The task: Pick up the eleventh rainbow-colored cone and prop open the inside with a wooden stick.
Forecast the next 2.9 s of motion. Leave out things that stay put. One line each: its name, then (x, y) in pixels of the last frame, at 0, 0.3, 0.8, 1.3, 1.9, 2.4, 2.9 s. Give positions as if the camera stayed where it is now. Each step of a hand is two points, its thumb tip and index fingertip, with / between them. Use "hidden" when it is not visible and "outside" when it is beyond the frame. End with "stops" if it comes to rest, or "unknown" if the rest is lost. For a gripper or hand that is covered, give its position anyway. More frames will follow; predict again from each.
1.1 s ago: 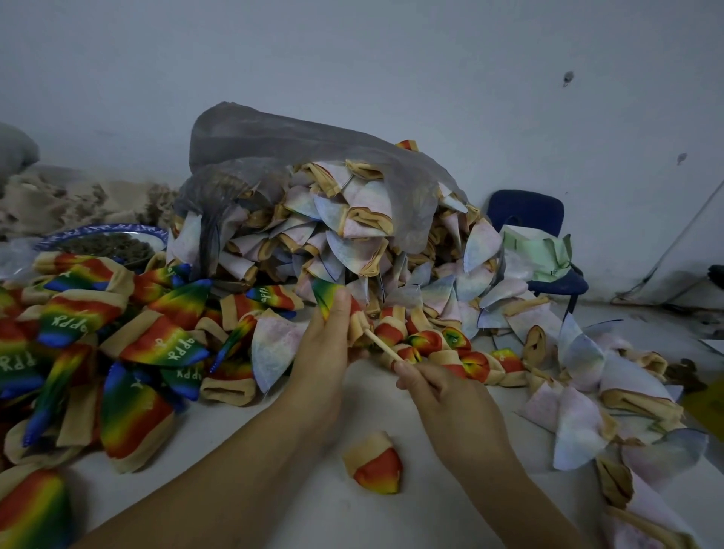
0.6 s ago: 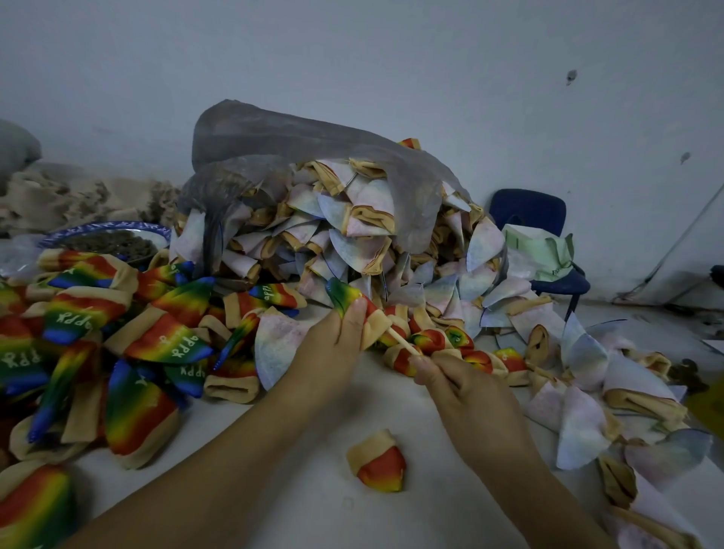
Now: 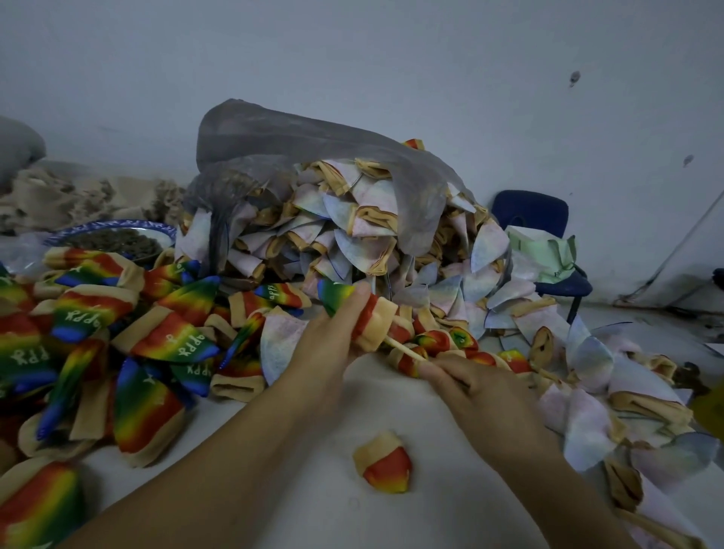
rainbow fabric cone with tan cuff: (358, 310) (357, 312) (373, 305) (344, 304) (340, 303) (362, 306) (321, 284)
thin wooden stick: (404, 350) (393, 359) (406, 352) (408, 335) (386, 356) (418, 344) (409, 333)
left hand: (369, 284)/(388, 306) (369, 310)/(406, 318) (359, 267)/(398, 278) (336, 281)/(340, 316) (357, 287)/(369, 297) (371, 301)/(381, 322) (333, 287)/(340, 292)
right hand: (433, 367)/(419, 375) (405, 367)/(392, 400) (419, 355)/(392, 397) (429, 351)/(425, 383) (402, 369)/(401, 395) (433, 357)/(430, 376) (452, 363)/(439, 339)

